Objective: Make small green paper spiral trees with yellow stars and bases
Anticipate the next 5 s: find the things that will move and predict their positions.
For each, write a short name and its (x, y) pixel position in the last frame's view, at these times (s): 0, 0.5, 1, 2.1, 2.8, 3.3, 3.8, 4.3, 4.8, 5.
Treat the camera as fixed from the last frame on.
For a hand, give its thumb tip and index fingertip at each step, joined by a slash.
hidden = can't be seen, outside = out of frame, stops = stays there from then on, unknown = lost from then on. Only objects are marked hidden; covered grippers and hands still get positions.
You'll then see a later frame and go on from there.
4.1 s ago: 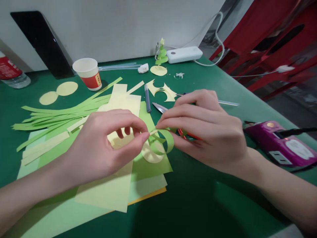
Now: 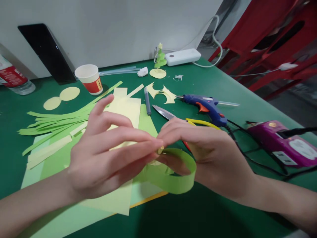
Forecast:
green paper spiral tree with yellow star: (171, 169) (166, 174) (168, 176) (164, 157) (161, 147) (151, 148) (147, 134) (152, 139) (154, 144) (155, 144)
left hand: (151, 144)/(160, 146) (149, 146)/(159, 166) (153, 157)/(155, 163) (145, 131)/(151, 143) (157, 147)/(159, 141) (151, 150)/(144, 157) (150, 133)/(146, 140) (159, 140)/(153, 148) (162, 152)/(161, 125) (163, 153)/(161, 127)
right hand: (157, 158)/(158, 156) (151, 164)/(152, 163) (151, 167)/(151, 166) (155, 152)/(154, 155) (158, 167)/(159, 172) (156, 170)/(151, 179) outside (155, 155)/(159, 150) (154, 155)/(165, 161) (155, 156)/(166, 161)

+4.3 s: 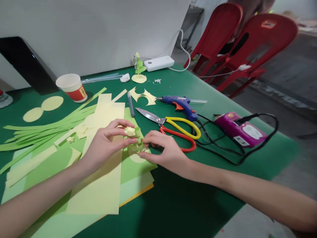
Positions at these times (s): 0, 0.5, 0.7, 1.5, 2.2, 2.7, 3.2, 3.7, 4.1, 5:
green paper spiral tree with yellow star: (134, 140) (136, 144) (136, 144) (125, 133) (129, 126) (130, 128) (131, 130) (133, 131) (134, 132) (129, 127)
blue hot glue gun: (180, 104) (180, 104) (180, 104) (180, 104) (180, 104) (178, 103) (175, 113) (172, 127) (169, 128) (166, 128)
left hand: (138, 140)/(133, 148) (142, 150)/(140, 126) (143, 151)/(140, 128) (133, 138)/(127, 120) (135, 133)/(132, 121) (137, 134)/(134, 119) (137, 137)/(135, 120) (138, 139)/(135, 124) (139, 140)/(137, 126) (134, 134)/(131, 120)
right hand: (139, 154)/(142, 150) (137, 155)/(147, 158) (138, 155)/(148, 158) (146, 147)/(141, 141) (167, 136)/(162, 129) (183, 112)/(190, 114) unknown

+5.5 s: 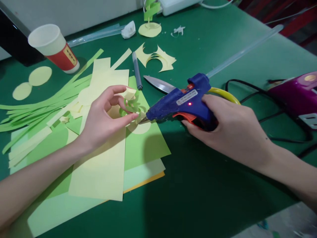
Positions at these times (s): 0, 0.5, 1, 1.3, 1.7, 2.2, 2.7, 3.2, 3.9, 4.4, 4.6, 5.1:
green paper spiral tree with yellow star: (131, 104) (132, 104) (131, 104) (130, 104) (127, 102) (132, 99) (137, 99) (137, 107) (137, 111) stops
blue hot glue gun: (184, 102) (187, 104) (179, 102) (170, 98) (223, 43) (213, 67) stops
left hand: (137, 116)/(132, 94) (138, 114)/(133, 93) (138, 115)/(134, 93) (138, 114)/(131, 93) (135, 113)/(129, 92) (140, 114)/(128, 75) (139, 113)/(125, 68) (122, 123)/(127, 108) (128, 125)/(129, 111) stops
right hand: (186, 118)/(191, 102) (183, 120)/(193, 106) (191, 117)/(188, 100) (191, 107)/(192, 101) (211, 72)/(229, 71) (181, 76)/(180, 66) (144, 96)/(142, 99) (146, 106)/(145, 104) (146, 108)/(145, 110) (147, 104)/(144, 108) (147, 106)/(143, 108) (147, 105)/(146, 115)

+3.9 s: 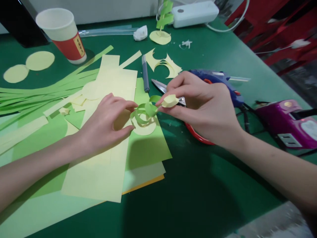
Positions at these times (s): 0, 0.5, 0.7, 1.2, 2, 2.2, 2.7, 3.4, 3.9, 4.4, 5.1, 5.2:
green paper spiral tree with yellow star: (150, 110) (150, 110) (149, 110) (150, 111) (149, 109) (150, 109) (148, 108) (146, 109) (146, 109) (146, 109) (149, 108) (152, 104)
left hand: (134, 125)/(136, 110) (134, 125)/(137, 111) (134, 126)/(138, 111) (134, 126)/(138, 111) (127, 119)/(134, 108) (127, 119)/(136, 110) (121, 119)/(135, 101) (130, 114)/(135, 103) (129, 114)/(134, 106) stops
right hand: (159, 109)/(160, 110) (161, 106)/(159, 109) (159, 107)/(157, 109) (159, 106)/(158, 116) (156, 106)/(156, 114) (155, 107)/(156, 113) (154, 108)/(151, 110) (150, 106)/(147, 108) (151, 104)/(150, 109) (151, 107)/(149, 109) (153, 106)/(153, 108) (157, 100)/(157, 105)

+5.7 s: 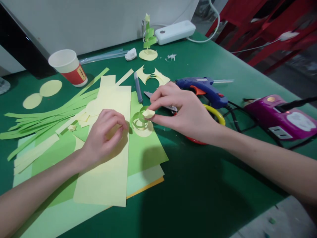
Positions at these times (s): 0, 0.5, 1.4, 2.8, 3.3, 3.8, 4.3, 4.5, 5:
green paper spiral tree with yellow star: (142, 118) (155, 107) (175, 95) (166, 111) (150, 108) (145, 104) (141, 104) (142, 104) (144, 102)
yellow paper circle base: (143, 128) (150, 122) (163, 114) (159, 129) (148, 124) (144, 117) stops
stack of green and yellow paper sheets: (95, 169) (95, 169) (95, 169) (64, 174) (65, 170) stops
left hand: (123, 126)/(127, 132) (122, 127)/(129, 131) (135, 147)/(145, 132) (142, 192)/(155, 163) (137, 189)/(151, 161) (145, 187)/(153, 161) (144, 183)/(153, 162) (144, 184)/(153, 161) (143, 187)/(153, 161)
right hand: (146, 117)/(147, 119) (161, 106)/(165, 111) (186, 88)/(189, 91) (174, 106)/(179, 108) (159, 101)/(161, 104) (151, 102)/(151, 105) (146, 103)/(145, 103) (147, 105)/(145, 99) (149, 104)/(151, 100)

